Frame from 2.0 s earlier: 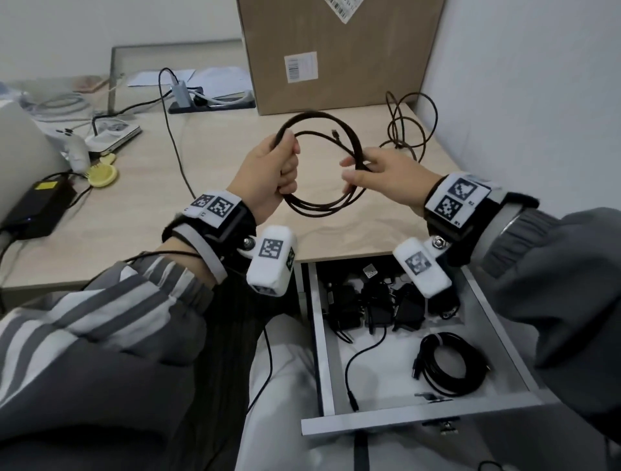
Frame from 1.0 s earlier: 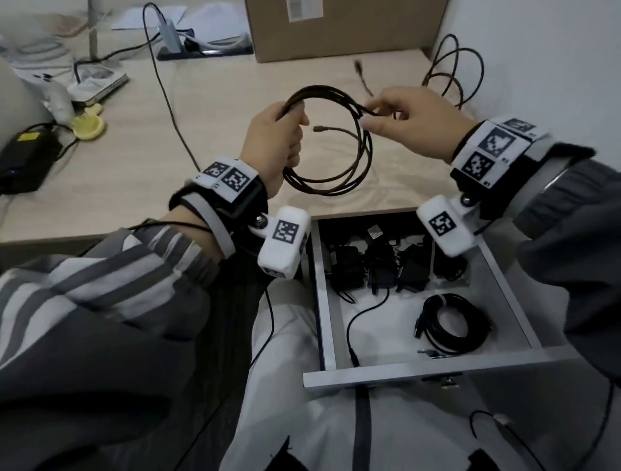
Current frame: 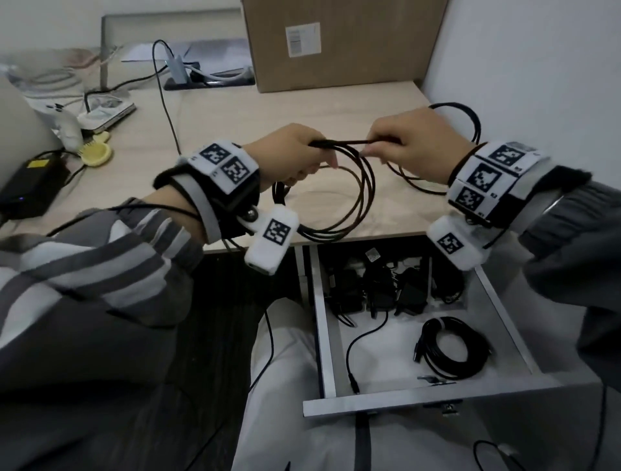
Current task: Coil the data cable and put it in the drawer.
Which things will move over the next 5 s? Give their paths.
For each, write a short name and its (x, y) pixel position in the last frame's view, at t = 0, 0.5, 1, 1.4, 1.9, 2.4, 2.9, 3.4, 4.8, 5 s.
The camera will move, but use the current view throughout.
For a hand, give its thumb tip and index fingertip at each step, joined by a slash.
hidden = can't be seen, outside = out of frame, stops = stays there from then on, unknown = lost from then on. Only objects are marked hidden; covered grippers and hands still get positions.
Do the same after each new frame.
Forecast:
long black data cable: (326, 190) (281, 151) (334, 184) (333, 192) (323, 205) (328, 208) (331, 226) (334, 208) (403, 332) (397, 351)
left hand: (332, 155)/(335, 167) (258, 126)/(274, 117) (325, 155)/(337, 162) (319, 163)/(328, 173) (310, 174)/(321, 184) (303, 191)/(297, 194) (332, 200)/(325, 210) (312, 181)/(317, 185) (398, 313)/(389, 312) (433, 305)/(409, 309)
right hand: (357, 149)/(367, 152) (473, 125)/(475, 133) (355, 167)/(379, 111) (363, 171)/(372, 181) (345, 173)/(352, 161) (340, 182)/(336, 196) (326, 189)/(333, 187) (368, 193)/(354, 193) (429, 294)/(413, 291) (418, 304)/(399, 290)

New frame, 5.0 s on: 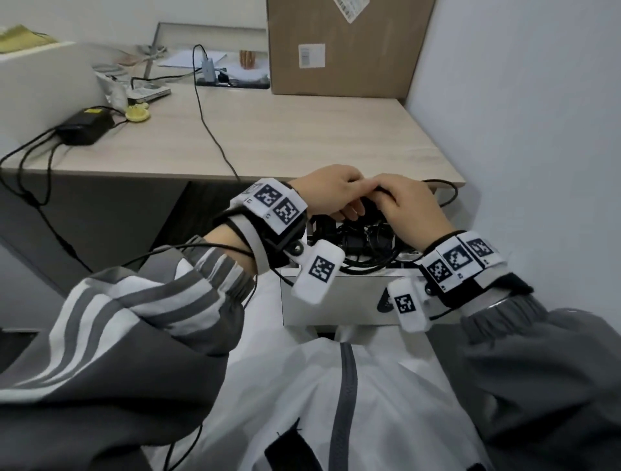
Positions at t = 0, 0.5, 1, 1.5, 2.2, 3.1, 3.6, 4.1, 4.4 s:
long black data cable: (355, 231) (357, 204) (356, 210) (367, 217) (368, 237) (331, 200) (348, 193) (354, 218) (354, 198)
left hand: (378, 184)/(365, 200) (334, 153)/(328, 180) (339, 154)/(333, 188) (352, 178)/(354, 209) (385, 227)/(353, 224) (329, 147)/(312, 174) (343, 141)/(333, 171) (368, 184)/(363, 198) (355, 159)/(341, 170)
right hand: (370, 191)/(359, 186) (396, 205)/(394, 211) (383, 212)/(383, 209) (399, 196)/(394, 201) (391, 209)/(382, 203) (398, 180)/(395, 190) (358, 201)/(361, 190) (379, 195)/(380, 195) (375, 177)/(377, 174)

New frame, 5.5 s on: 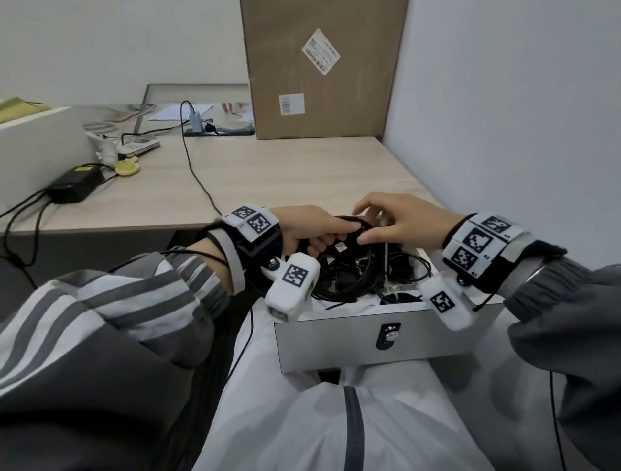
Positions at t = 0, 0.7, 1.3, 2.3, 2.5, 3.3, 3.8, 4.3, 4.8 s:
long black data cable: (347, 258) (347, 218) (364, 224) (364, 231) (355, 240) (359, 226) (349, 246) (354, 227) (356, 242)
left hand: (360, 227)/(340, 238) (332, 163)/(329, 196) (339, 181)/(339, 212) (343, 187)/(342, 219) (354, 194)/(349, 219) (333, 185)/(333, 212) (364, 209)/(348, 233) (324, 187)/(326, 218) (373, 201)/(348, 225)
right hand: (356, 236)/(353, 219) (369, 177)/(370, 176) (370, 204)/(375, 212) (375, 212)/(381, 221) (368, 215)/(364, 210) (374, 215)/(374, 220) (356, 217)/(352, 215) (368, 220)/(368, 222) (362, 203)/(358, 201)

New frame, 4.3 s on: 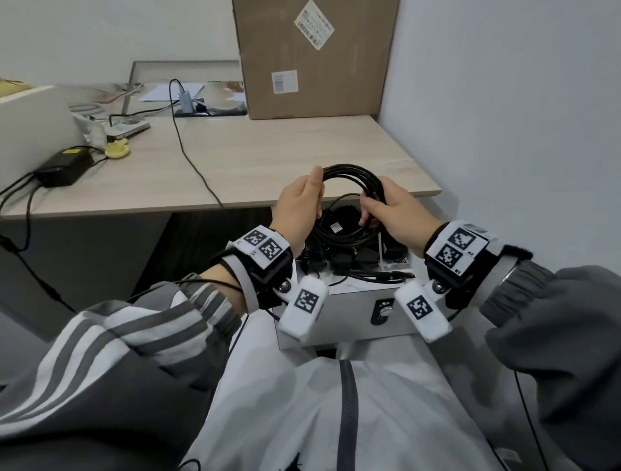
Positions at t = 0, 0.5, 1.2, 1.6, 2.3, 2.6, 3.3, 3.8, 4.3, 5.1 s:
long black data cable: (348, 206) (351, 220) (353, 238) (353, 220) (357, 235) (362, 216) (350, 228) (289, 145) (247, 129) (288, 185)
left hand: (318, 165)/(320, 197) (367, 178)/(343, 204) (372, 193)/(349, 217) (342, 168)/(328, 192) (361, 203)/(359, 215) (340, 190)/(348, 198) (352, 195)/(346, 208) (263, 140)/(271, 138) (225, 125)/(229, 122) (265, 154)/(279, 163)
right hand: (362, 198)/(362, 200) (357, 181)/(352, 179) (361, 203)/(355, 202) (369, 213)/(367, 206) (372, 203)/(365, 196) (383, 223)/(373, 222) (361, 204)/(365, 198) (416, 183)/(405, 190) (429, 199)/(424, 211) (417, 198)/(414, 160)

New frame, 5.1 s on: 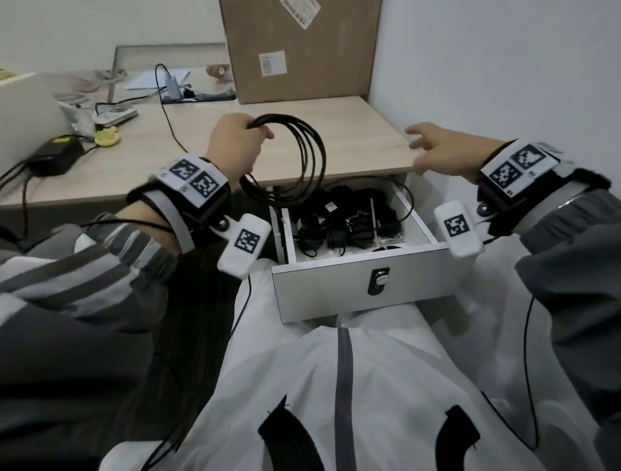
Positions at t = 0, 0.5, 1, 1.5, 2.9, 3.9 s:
long black data cable: (282, 160) (337, 182) (340, 193) (341, 204) (306, 161) (329, 194)
left hand: (258, 130)/(273, 138) (333, 150)/(337, 159) (308, 170)/(322, 211) (342, 158)/(341, 188) (293, 111)/(287, 139) (330, 148)/(316, 175)
right hand: (408, 169)/(404, 133) (342, 149)/(337, 163) (360, 163)/(346, 174) (354, 176)/(362, 163) (356, 184)/(358, 187) (353, 176)/(358, 189)

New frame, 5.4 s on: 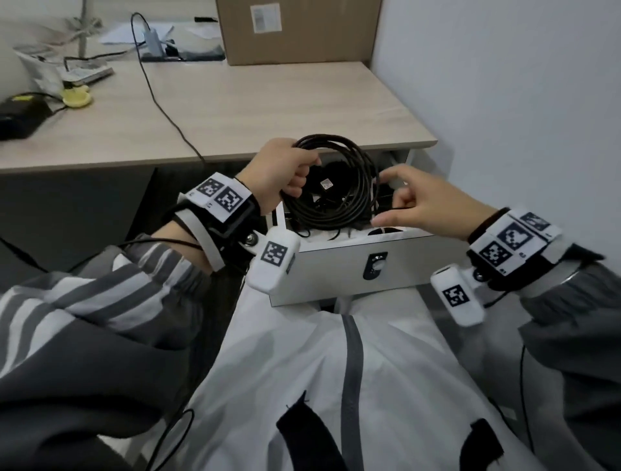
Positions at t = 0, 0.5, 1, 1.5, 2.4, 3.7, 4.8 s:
long black data cable: (329, 183) (332, 193) (353, 122) (361, 126) (310, 169) (330, 196) (381, 160)
left hand: (313, 157)/(314, 164) (335, 164)/(334, 173) (343, 144)/(352, 161) (337, 133)/(331, 157) (297, 141)/(295, 154) (332, 171)/(332, 141) (380, 166)/(379, 176)
right hand: (368, 219)/(372, 184) (343, 186)/(354, 174) (383, 117)/(384, 142) (382, 130)/(377, 150) (359, 192)/(362, 156) (341, 161)/(345, 158) (407, 159)/(399, 171)

